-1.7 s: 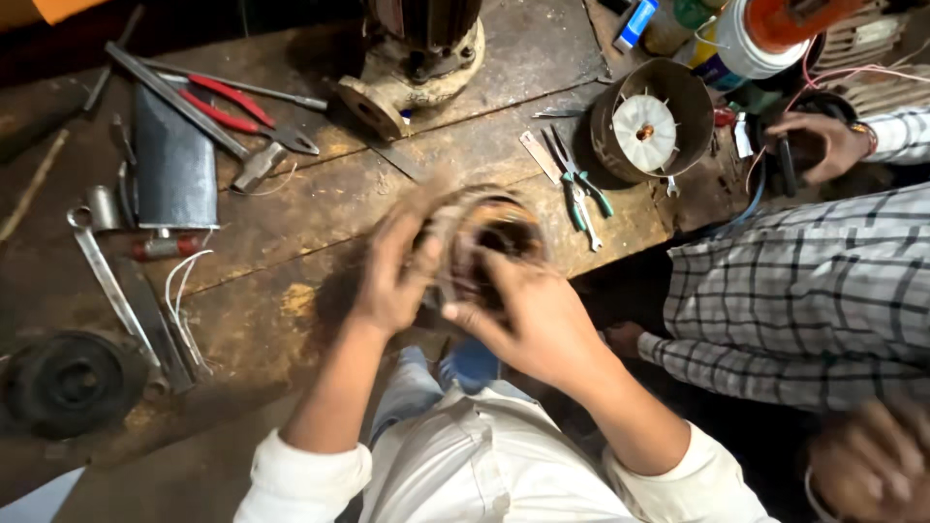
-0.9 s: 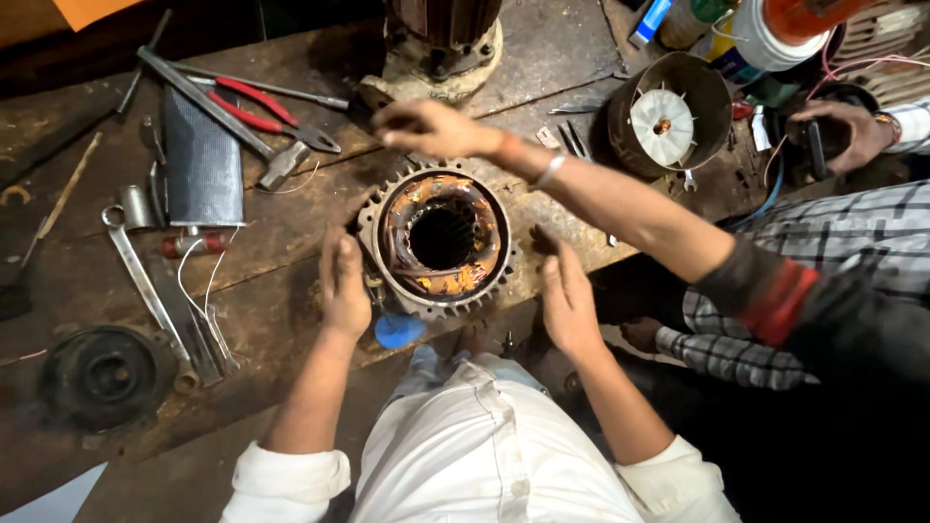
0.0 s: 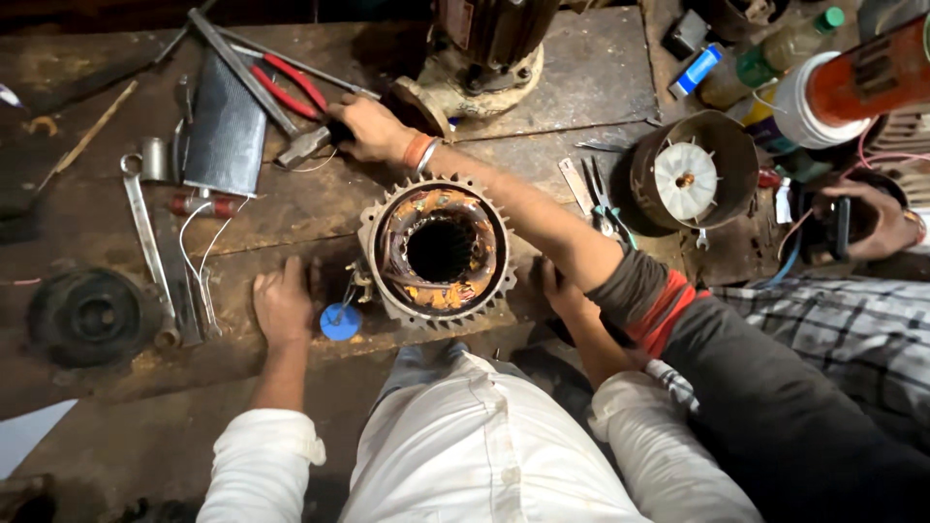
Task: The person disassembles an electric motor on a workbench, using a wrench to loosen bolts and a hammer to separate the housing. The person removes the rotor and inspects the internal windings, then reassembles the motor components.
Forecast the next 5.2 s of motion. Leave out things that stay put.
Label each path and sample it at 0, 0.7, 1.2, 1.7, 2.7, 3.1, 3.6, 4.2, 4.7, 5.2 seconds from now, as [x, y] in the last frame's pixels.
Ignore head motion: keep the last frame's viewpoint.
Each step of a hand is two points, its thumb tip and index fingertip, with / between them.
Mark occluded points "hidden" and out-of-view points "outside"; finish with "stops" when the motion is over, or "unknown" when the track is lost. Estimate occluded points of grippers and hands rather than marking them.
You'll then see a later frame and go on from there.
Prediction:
left hand: [312, 247]/[303, 256] [305, 248]/[300, 239] [317, 250]/[305, 248] [311, 249]/[302, 258] [312, 248]/[301, 252] [309, 254]/[303, 244] [323, 254]/[319, 233] [460, 287]/[441, 279] [447, 285]/[434, 273] [441, 286]/[427, 277]
right hand: [542, 253]/[562, 236] [542, 255]/[553, 267] stops

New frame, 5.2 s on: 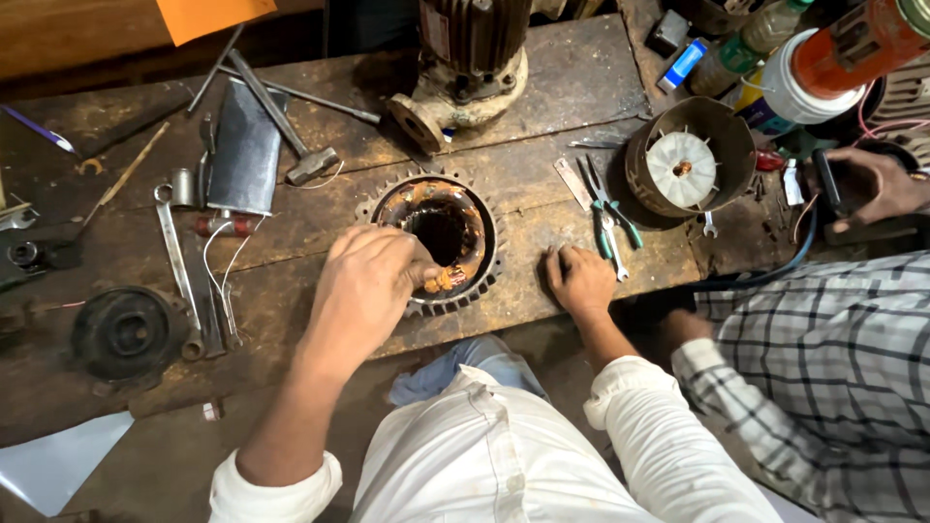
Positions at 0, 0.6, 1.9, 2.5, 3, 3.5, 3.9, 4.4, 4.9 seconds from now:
left hand: [432, 270]/[419, 263] [444, 256]/[427, 265] [463, 288]/[452, 252] [449, 282]/[452, 261] [448, 275]/[449, 259] [446, 275]/[447, 260] [448, 277]/[449, 261] [445, 281]/[452, 261] [451, 278]/[437, 243]

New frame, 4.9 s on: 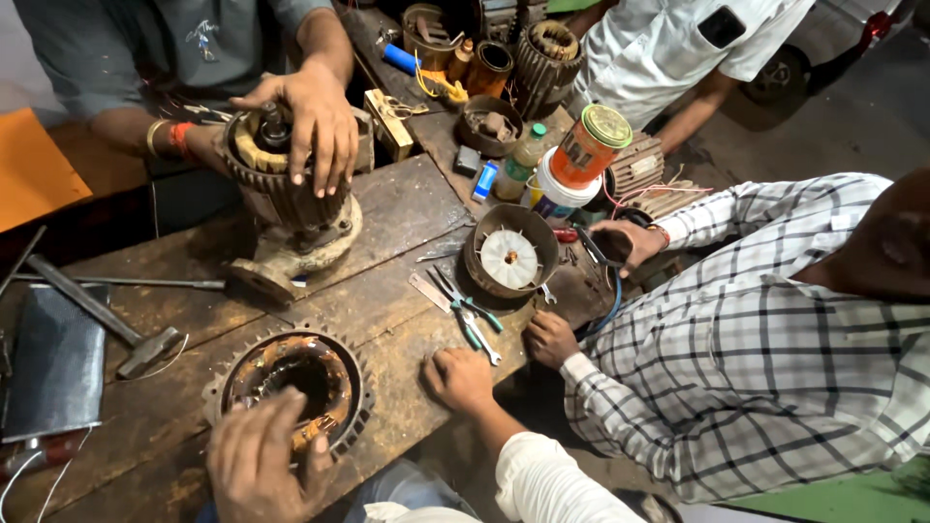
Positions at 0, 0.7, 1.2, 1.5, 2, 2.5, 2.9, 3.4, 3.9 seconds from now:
left hand: [318, 429]/[296, 399] [312, 429]/[294, 431] [299, 431]/[294, 423] [299, 432]/[294, 424] [306, 425]/[296, 425] [318, 437]/[305, 409] [314, 433]/[308, 414] stops

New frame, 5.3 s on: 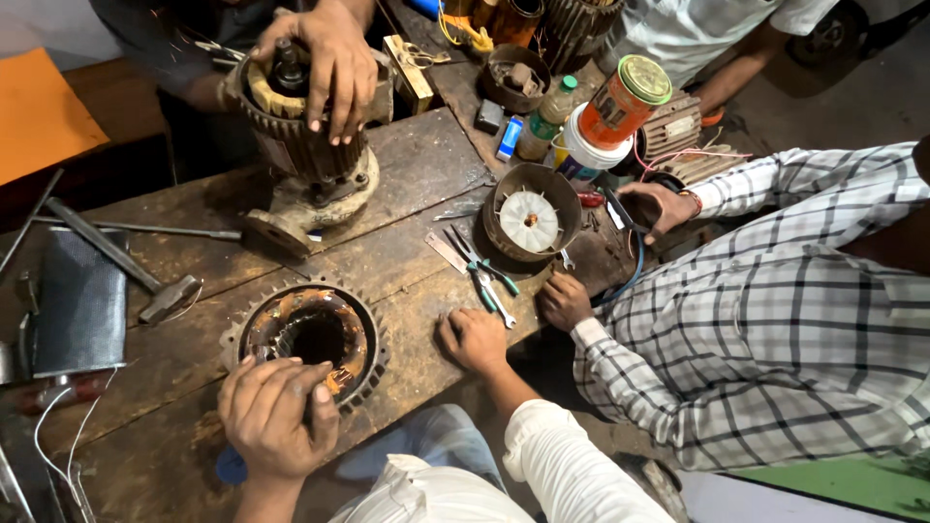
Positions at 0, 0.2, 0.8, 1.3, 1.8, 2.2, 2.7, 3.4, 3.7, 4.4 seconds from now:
left hand: [321, 381]/[324, 367] [325, 382]/[325, 368] [341, 372]/[319, 361] [342, 363]/[326, 361] [327, 369]/[328, 358] [320, 374]/[325, 359] stops

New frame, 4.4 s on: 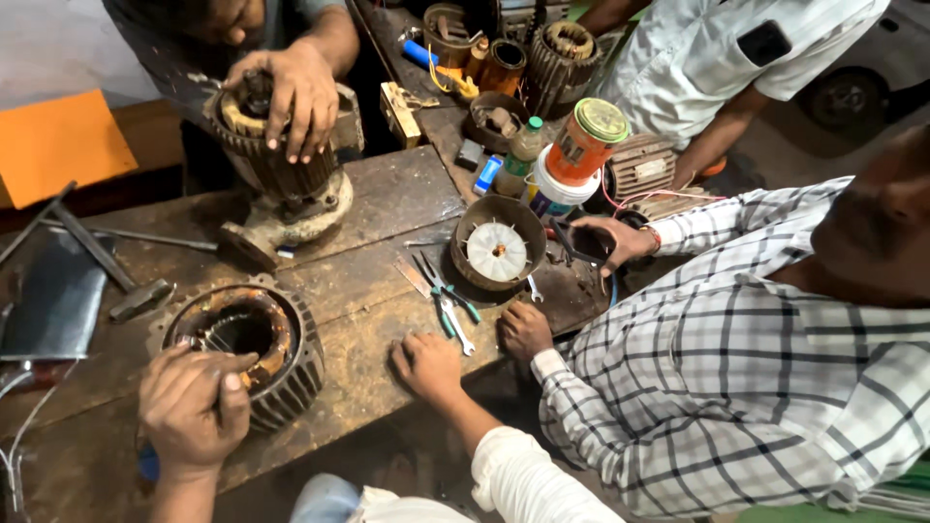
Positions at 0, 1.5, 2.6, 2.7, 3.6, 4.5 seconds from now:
left hand: [232, 366]/[247, 357] [244, 373]/[252, 361] [250, 381]/[256, 364] stops

